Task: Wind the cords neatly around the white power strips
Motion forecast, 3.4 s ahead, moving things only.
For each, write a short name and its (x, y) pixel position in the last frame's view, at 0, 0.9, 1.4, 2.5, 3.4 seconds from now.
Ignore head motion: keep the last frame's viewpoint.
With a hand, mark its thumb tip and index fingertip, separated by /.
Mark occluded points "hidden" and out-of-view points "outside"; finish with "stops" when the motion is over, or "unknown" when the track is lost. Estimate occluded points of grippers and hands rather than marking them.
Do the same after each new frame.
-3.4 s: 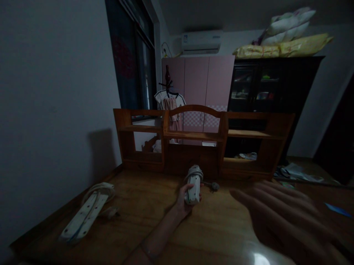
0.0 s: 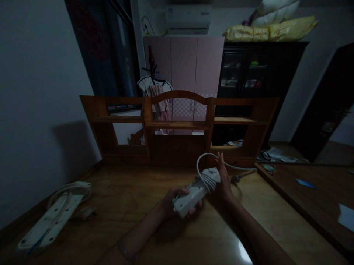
white power strip with grey cord: (197, 191) (189, 180) (198, 203) (187, 175) (180, 175)
left hand: (189, 192)/(203, 194) (183, 183)/(194, 185) (187, 202)/(200, 208) unknown
right hand: (213, 173)/(222, 156) (196, 185)/(193, 170) unknown

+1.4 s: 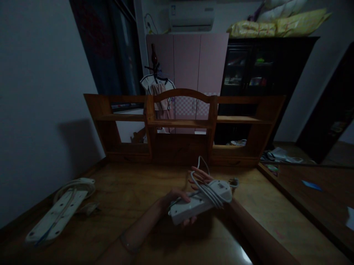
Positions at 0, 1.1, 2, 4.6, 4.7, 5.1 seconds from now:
white power strip with grey cord: (200, 202) (188, 174) (182, 174) (199, 210) (198, 204) (176, 173)

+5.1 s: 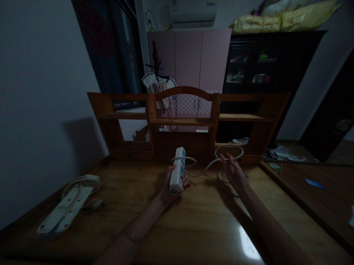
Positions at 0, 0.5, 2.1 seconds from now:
white power strip with grey cord: (178, 170) (190, 179) (195, 189)
left hand: (176, 167)/(190, 167) (185, 172)/(201, 181) (193, 180)/(206, 193)
right hand: (230, 159)/(229, 155) (217, 164)/(218, 162) (207, 175)/(205, 181)

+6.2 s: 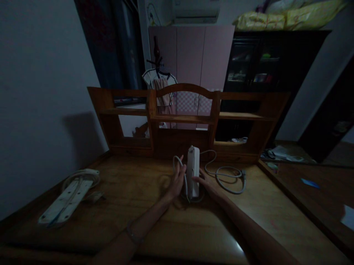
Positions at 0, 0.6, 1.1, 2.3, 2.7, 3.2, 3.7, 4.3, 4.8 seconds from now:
white power strip with grey cord: (193, 173) (211, 162) (242, 121) (122, 111) (114, 135) (168, 176) (189, 188) (187, 194) (188, 199)
left hand: (184, 166)/(182, 157) (174, 161)/(181, 166) (180, 168)/(188, 179) (94, 109)/(151, 110) (65, 139)/(140, 122) (166, 171)/(179, 171) (189, 173)/(198, 188) (194, 188)/(200, 181) (198, 197)/(202, 191)
right hand: (195, 177)/(192, 166) (209, 165)/(206, 163) (224, 133)/(231, 124) (181, 220)/(143, 214) (172, 232)/(175, 231) (221, 185)/(221, 179) (205, 166)/(208, 164) (207, 172)/(208, 167) (207, 171)/(212, 172)

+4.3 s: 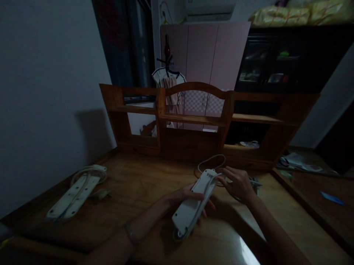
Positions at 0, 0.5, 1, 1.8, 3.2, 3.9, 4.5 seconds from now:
white power strip with grey cord: (195, 201) (196, 208) (197, 211) (198, 210) (197, 205) (178, 175) (192, 181)
left hand: (204, 197)/(210, 188) (208, 208)/(212, 200) (207, 212)/(214, 205) (207, 207)/(213, 202) (205, 187)/(211, 184) (185, 164)/(177, 154) (197, 187)/(201, 169)
right hand: (217, 178)/(218, 173) (217, 178)/(223, 179) (216, 175)/(220, 181) (207, 182)/(206, 177) (212, 174)/(210, 179) (208, 179)/(205, 177) (207, 184)/(213, 183)

